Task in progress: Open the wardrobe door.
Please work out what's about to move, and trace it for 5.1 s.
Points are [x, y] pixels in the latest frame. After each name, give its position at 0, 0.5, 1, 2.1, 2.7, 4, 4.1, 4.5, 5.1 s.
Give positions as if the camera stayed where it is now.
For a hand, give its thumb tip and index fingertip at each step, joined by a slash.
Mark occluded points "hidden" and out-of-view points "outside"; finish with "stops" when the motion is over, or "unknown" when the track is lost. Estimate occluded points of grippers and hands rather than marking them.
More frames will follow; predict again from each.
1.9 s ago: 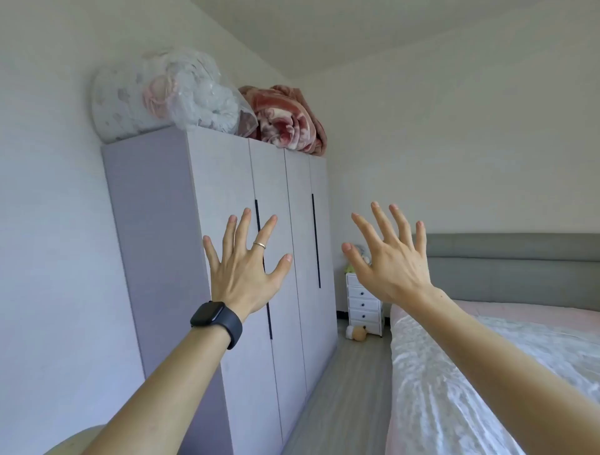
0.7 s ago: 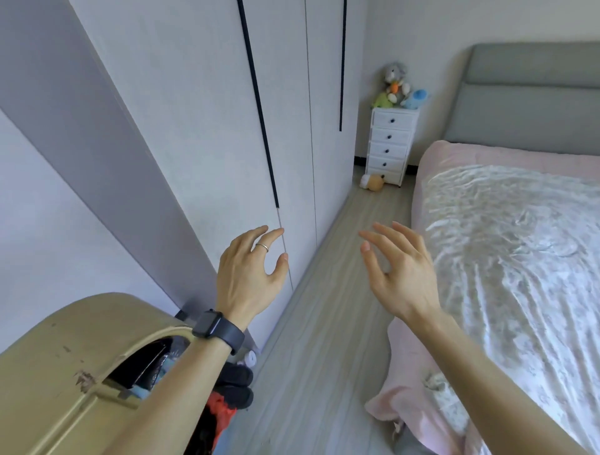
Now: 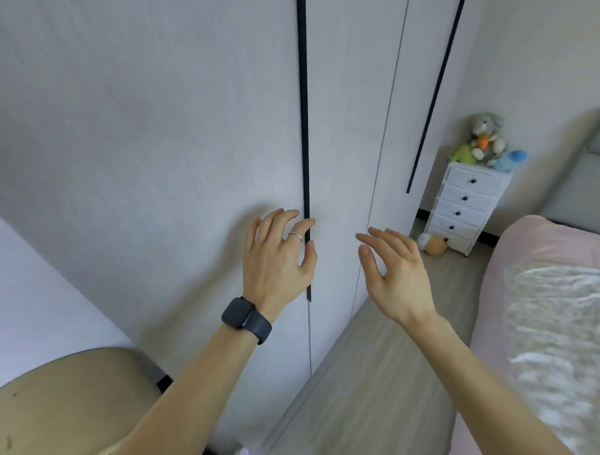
wardrobe door with long black handle: [187, 159] [187, 159] [135, 100] [322, 187] [345, 274] [440, 215] stops
plain pale wardrobe door: [345, 141] [345, 141] [345, 141] [345, 141] [345, 141] [345, 141] [345, 141] [331, 99] [353, 113]
left hand: [306, 241]/[306, 222] [311, 172]/[294, 156] [300, 164]/[295, 162] [415, 234]/[408, 240] [515, 391]/outside [353, 212]/[327, 195] [346, 170]/[316, 156] [320, 131]/[306, 138] [352, 161]/[347, 158]
right hand: [365, 250]/[361, 238] [334, 154]/[327, 133] [308, 133]/[312, 98] [407, 224]/[383, 207] outside/[387, 414] [381, 194]/[363, 171] [382, 154]/[366, 129] [342, 115]/[343, 74] [369, 130]/[377, 91]

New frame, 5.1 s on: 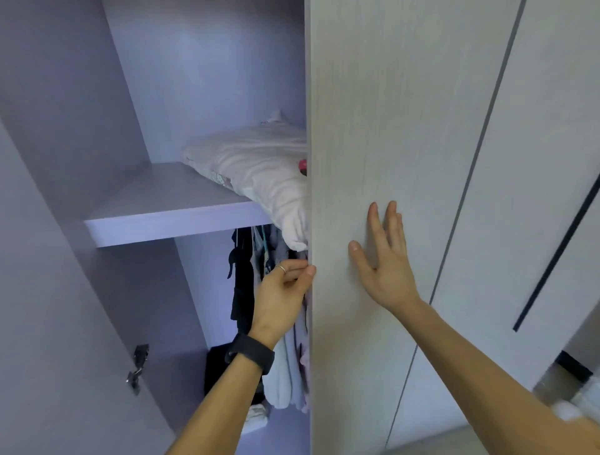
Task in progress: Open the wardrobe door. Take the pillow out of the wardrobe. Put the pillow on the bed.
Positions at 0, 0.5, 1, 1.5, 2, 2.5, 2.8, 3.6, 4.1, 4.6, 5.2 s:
plain pale wardrobe door: [389, 216] [462, 281] [542, 277] [553, 266] [553, 266] [553, 266] [553, 266] [553, 266] [553, 266] hidden hidden
pale pink pillow with strawberry patch: [262, 169] [262, 169] [262, 169] [262, 169] [262, 169] [315, 176] [318, 187] [305, 237] [309, 221] [267, 363] outside
left hand: [313, 268]/[310, 263] [425, 346]/[433, 318] [534, 395]/[597, 352] [532, 392]/[576, 359] [338, 275]/[348, 252] [286, 136]/[252, 132] [287, 163]/[248, 160] [248, 209]/[199, 198] [271, 208]/[209, 189] [271, 414]/[189, 433] outside
right hand: [355, 242]/[376, 205] [430, 383]/[447, 338] outside outside [392, 299]/[403, 262] [359, 129]/[374, 115] [360, 143]/[372, 135] [352, 215]/[384, 198] [348, 196]/[386, 166] [330, 354]/[343, 309] outside

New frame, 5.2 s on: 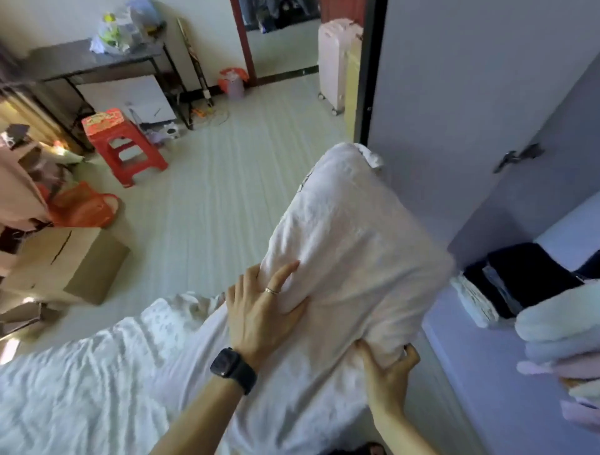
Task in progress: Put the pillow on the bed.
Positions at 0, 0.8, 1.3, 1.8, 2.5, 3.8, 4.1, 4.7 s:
pale pink pillow with strawberry patch: [323, 300] [169, 235] [128, 182] [98, 165] outside outside outside outside
left hand: [307, 298]/[292, 261] [104, 227]/[56, 222] [89, 173]/[29, 167] [61, 151]/[12, 158] outside outside unknown
right hand: [355, 341]/[396, 337] [181, 211]/[208, 186] [123, 158]/[131, 117] [90, 137]/[72, 104] outside outside outside unknown

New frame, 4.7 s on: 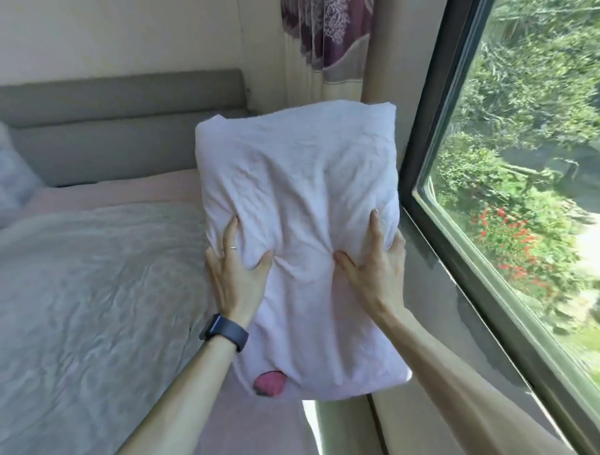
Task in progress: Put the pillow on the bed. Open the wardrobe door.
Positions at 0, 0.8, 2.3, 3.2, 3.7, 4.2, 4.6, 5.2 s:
pale pink pillow with strawberry patch: [305, 249] [255, 189] [214, 145] [201, 164] [196, 165] stops
left hand: [272, 251]/[233, 218] [232, 189]/[207, 178] [195, 146]/[181, 148] [190, 171]/[180, 174] [189, 172]/[178, 177] [200, 172]/[190, 175] [225, 169]/[213, 175] [188, 151]/[184, 158]
right hand: [337, 253]/[376, 208] [271, 180]/[285, 153] [215, 138]/[215, 127] [198, 160]/[189, 155] [193, 160]/[188, 156] [201, 166]/[194, 165] [222, 165]/[217, 162] [189, 133]/[182, 138]

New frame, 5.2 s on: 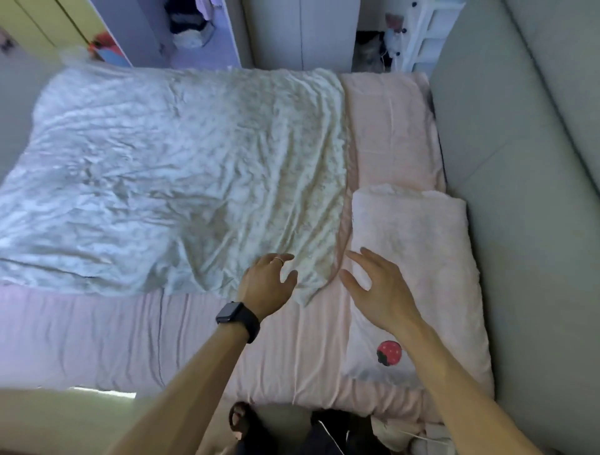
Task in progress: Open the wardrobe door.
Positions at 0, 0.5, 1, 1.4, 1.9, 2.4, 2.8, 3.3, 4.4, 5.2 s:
left hand: [294, 270]/[290, 260] outside outside outside outside outside outside outside outside outside
right hand: [342, 272]/[346, 251] outside outside outside outside outside outside outside outside outside

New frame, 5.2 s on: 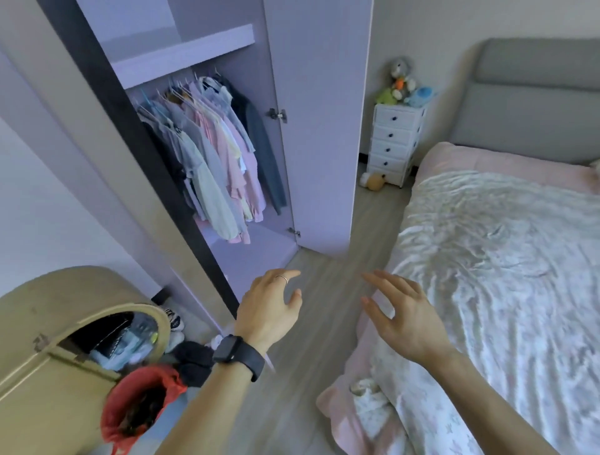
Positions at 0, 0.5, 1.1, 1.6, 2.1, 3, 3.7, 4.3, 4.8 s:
wardrobe door with long black handle: [381, 71] [381, 71] [381, 71] [381, 71] [381, 71] [381, 71] [271, 11] [279, 17] [289, 52]
left hand: [297, 287]/[297, 270] [327, 203]/[333, 194] [374, 138]/[376, 132] [411, 83]/[414, 78] [397, 65]/[395, 58] [328, 31]/[319, 25] [326, 40]/[325, 43] [343, 40]/[342, 46] [364, 43]/[360, 50]
right hand: [366, 300]/[365, 277] [378, 225]/[387, 211] [406, 146]/[411, 139] [429, 96]/[433, 92] [411, 72]/[412, 68] [335, 29]/[335, 16] [327, 33]/[329, 14] [332, 33]/[331, 14] [362, 53]/[361, 42]

